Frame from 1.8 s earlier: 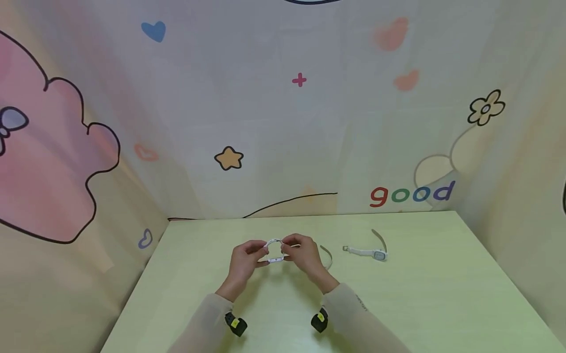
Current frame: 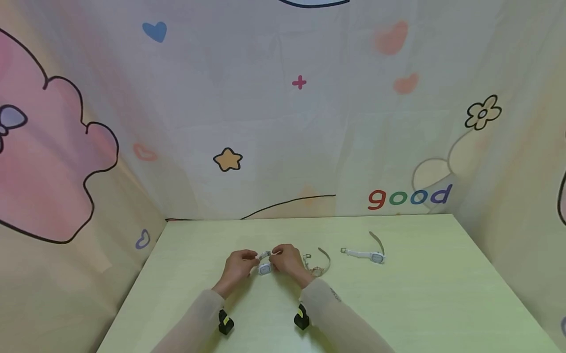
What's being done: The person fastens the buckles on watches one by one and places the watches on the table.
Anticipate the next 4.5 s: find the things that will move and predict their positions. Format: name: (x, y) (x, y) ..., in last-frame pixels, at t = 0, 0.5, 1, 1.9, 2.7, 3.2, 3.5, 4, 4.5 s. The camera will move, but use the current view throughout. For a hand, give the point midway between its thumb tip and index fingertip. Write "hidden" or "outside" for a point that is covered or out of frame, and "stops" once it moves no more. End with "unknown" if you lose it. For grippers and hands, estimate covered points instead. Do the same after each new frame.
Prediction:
left hand: (263, 253) (258, 249) (266, 248) (287, 247) (306, 247) (307, 251) (308, 253) stops
right hand: (276, 251) (280, 246) (293, 242) (322, 237) (330, 240) (330, 246) (330, 249) (330, 253) (332, 254)

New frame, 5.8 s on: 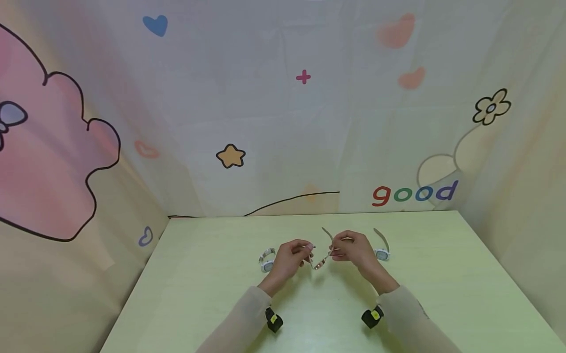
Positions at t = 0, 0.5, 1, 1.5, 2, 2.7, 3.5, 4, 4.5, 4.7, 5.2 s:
round gold watch with white strap: (319, 263) (317, 256) (316, 253) (314, 251) (314, 250) (310, 253) (311, 255) (310, 257) stops
left hand: (314, 242) (307, 235) (306, 231) (306, 228) (304, 226) (306, 232) (309, 235) (306, 234) (305, 235) (306, 236) (311, 240)
right hand: (333, 236) (332, 232) (330, 230) (327, 231) (322, 235) (319, 237) (319, 240) (316, 244) stops

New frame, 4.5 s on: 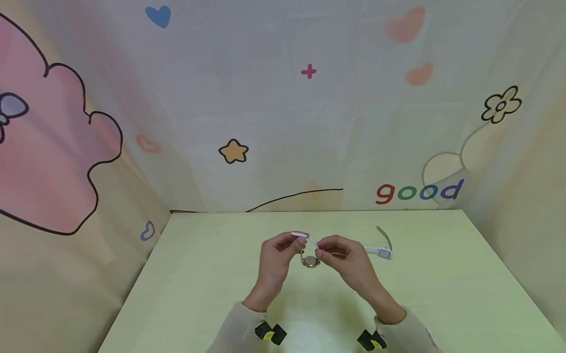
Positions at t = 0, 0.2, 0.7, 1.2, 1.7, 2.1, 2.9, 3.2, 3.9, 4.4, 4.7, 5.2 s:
left hand: (308, 233) (309, 234) (314, 238) (313, 236) (317, 240) (318, 239) (316, 242) (315, 242) (317, 245) stops

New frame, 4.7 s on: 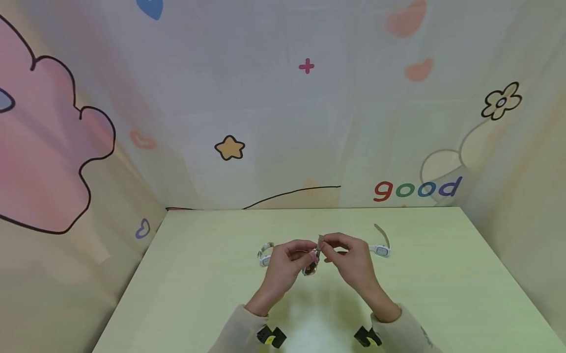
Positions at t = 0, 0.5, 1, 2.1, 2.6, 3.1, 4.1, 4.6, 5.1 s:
round gold watch with white strap: (311, 264) (314, 253) (315, 251) (305, 257) (307, 261) stops

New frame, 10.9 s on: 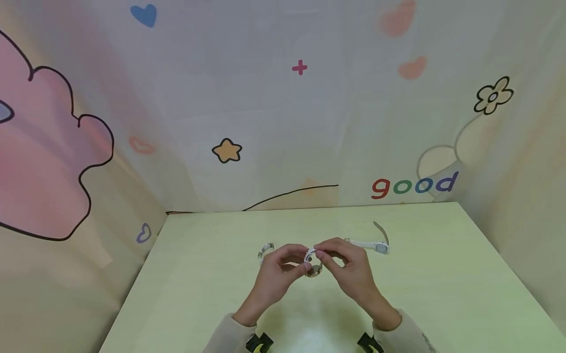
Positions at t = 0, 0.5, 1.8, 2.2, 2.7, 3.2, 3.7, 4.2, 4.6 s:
round gold watch with white strap: (313, 265) (307, 262) (313, 248) (315, 248) (317, 252) (316, 252) (318, 253) (321, 254) hidden
left hand: (311, 252) (304, 249) (309, 237) (312, 234) (313, 240) (313, 241) (313, 240) (320, 237) (338, 234)
right hand: (317, 248) (314, 250) (320, 233) (322, 232) (323, 238) (323, 239) (325, 239) (333, 234) (353, 232)

